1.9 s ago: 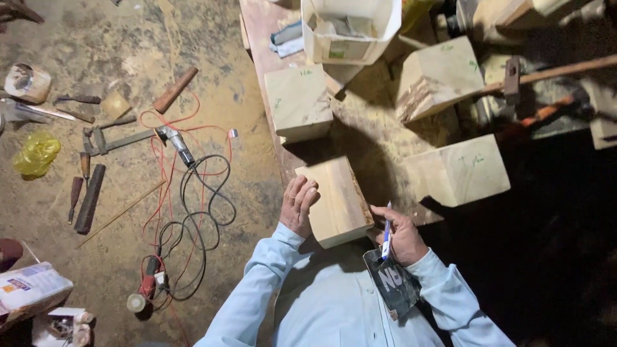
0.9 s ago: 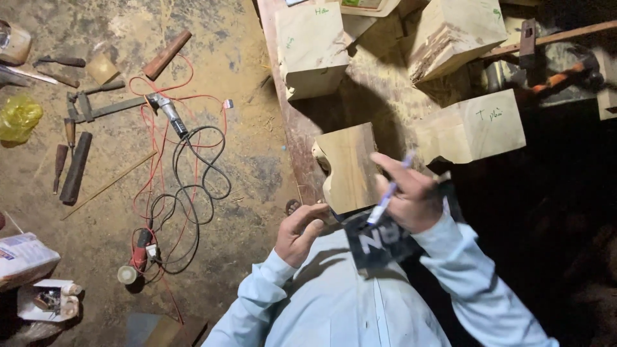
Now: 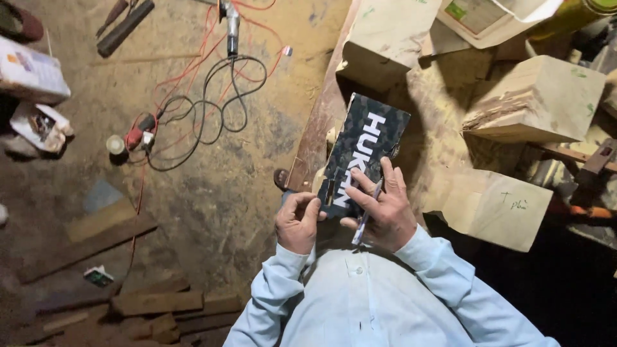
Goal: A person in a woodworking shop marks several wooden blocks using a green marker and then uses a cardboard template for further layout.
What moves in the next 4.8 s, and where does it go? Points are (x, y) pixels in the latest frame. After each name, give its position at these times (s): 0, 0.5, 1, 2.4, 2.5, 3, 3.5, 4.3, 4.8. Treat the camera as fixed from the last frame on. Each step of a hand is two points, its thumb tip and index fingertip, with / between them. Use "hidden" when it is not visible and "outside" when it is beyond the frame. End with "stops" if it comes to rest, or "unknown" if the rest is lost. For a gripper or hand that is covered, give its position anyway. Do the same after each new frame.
dark HUKAN cardboard template: (362, 157) (361, 154) (354, 150) stops
white and blue pen: (367, 214) (363, 210) (360, 209) (397, 135) (390, 148) (370, 208) (373, 207) (367, 212) (368, 211)
right hand: (340, 223)/(348, 191) (340, 218)/(341, 190) (335, 218)/(336, 191) (366, 138)/(382, 111) (357, 152)/(372, 121) (349, 221)/(342, 194) (353, 220)/(346, 194) (345, 219)/(345, 195) (346, 217)/(343, 197)

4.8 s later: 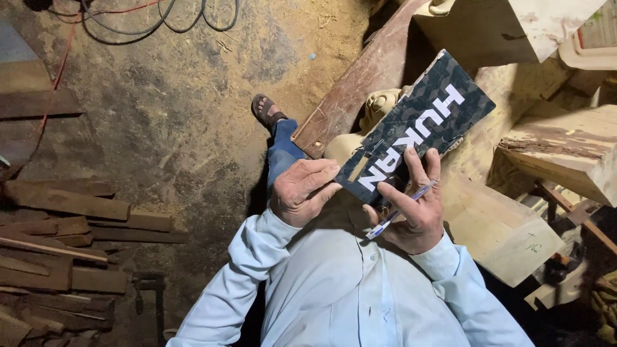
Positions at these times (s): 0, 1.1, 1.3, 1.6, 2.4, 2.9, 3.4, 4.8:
white and blue pen: (400, 211) (395, 214) (394, 215) (394, 215) (394, 215) (399, 218) (400, 216) (408, 188)
left hand: (340, 182)/(339, 169) (343, 182)/(357, 177) (345, 177)/(357, 178) (346, 177)/(358, 179) (347, 191)/(353, 181) (344, 200)/(356, 186) (348, 195)/(355, 181) (351, 198)/(359, 184)
right hand: (366, 206)/(378, 185) (368, 209)/(369, 194) (367, 209)/(369, 194) (366, 208)/(369, 194) (366, 206)/(377, 186) (377, 205)/(382, 180) (377, 205)/(384, 183) (383, 176)/(381, 165)

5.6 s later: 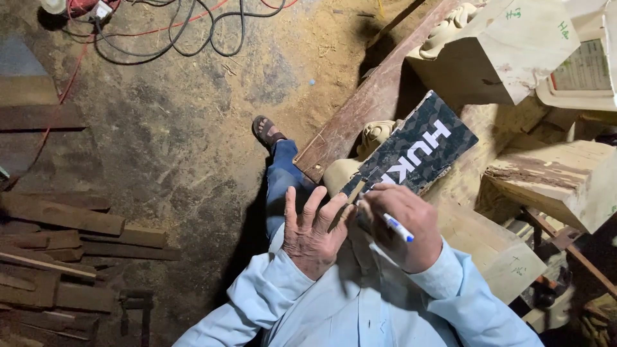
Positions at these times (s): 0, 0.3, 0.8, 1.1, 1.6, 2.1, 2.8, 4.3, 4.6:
white and blue pen: (389, 220) (380, 225) (379, 216) (384, 220) (386, 226) (401, 211) (383, 205) (382, 224) (383, 219)
left hand: (344, 219)/(352, 207) (344, 220)/(347, 215) (341, 227)/(338, 233) (340, 228)/(338, 235) (345, 227)/(339, 234) (346, 225)/(344, 229) (348, 226)/(355, 218) (347, 227)/(345, 228) (346, 227)/(346, 227)
right hand: (359, 208)/(364, 209) (360, 218)/(359, 210) (358, 210)/(361, 207) (357, 213)/(357, 210) (355, 214)/(353, 209) (367, 196)/(365, 188) (363, 193)/(365, 192) (353, 214)/(351, 209) (354, 211)/(350, 204)

